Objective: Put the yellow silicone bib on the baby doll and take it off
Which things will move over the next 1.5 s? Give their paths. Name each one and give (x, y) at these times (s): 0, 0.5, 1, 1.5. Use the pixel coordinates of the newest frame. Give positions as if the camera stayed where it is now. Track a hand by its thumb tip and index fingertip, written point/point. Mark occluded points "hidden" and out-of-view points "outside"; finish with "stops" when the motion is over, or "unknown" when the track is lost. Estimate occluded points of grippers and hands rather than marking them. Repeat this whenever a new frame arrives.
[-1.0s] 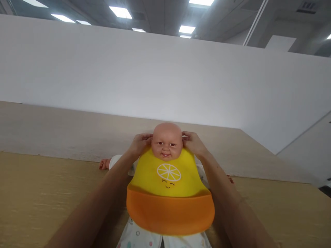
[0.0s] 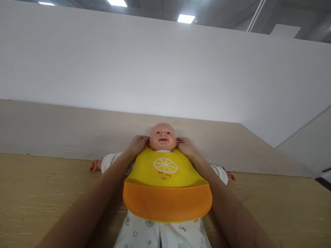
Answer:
yellow silicone bib: (165, 181) (166, 181) (165, 177) (162, 169)
right hand: (174, 146)/(172, 145) (176, 146)/(172, 146) (181, 152)/(178, 147) (182, 151)/(182, 148)

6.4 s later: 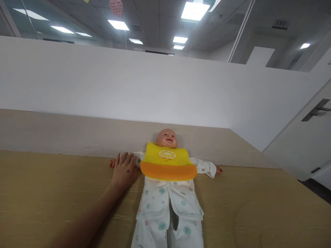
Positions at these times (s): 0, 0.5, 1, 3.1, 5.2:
yellow silicone bib: (168, 162) (168, 162) (166, 165) (174, 239) (174, 236)
baby doll in white pajamas: (168, 179) (168, 179) (166, 181) (173, 217) (171, 211)
left hand: (134, 166)/(137, 159) (131, 164)/(139, 155) (156, 138)/(157, 142) (159, 184)/(160, 176) (154, 184)/(156, 169)

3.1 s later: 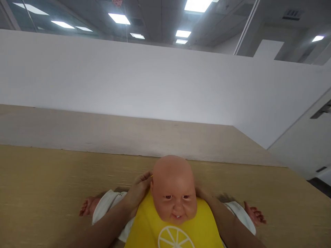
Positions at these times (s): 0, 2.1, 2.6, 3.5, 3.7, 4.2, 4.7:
baby doll in white pajamas: (175, 214) (173, 207) (172, 206) (169, 230) stops
left hand: (160, 180)/(161, 172) (155, 180)/(158, 166) (154, 181)/(156, 168) (150, 179)/(151, 169) (149, 175)/(146, 166) (161, 186)/(160, 174) (164, 202)/(166, 181)

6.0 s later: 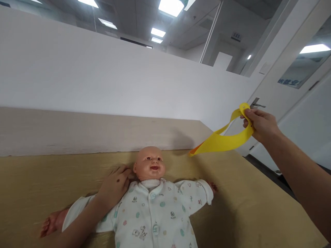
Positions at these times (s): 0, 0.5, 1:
yellow silicone bib: (220, 141) (230, 171) (231, 171)
right hand: (244, 110)/(245, 116) (250, 161)/(255, 162) (261, 177)/(262, 176)

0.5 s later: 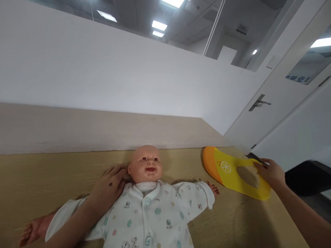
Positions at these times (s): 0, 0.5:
right hand: (254, 161)/(260, 162) (265, 178)/(266, 177)

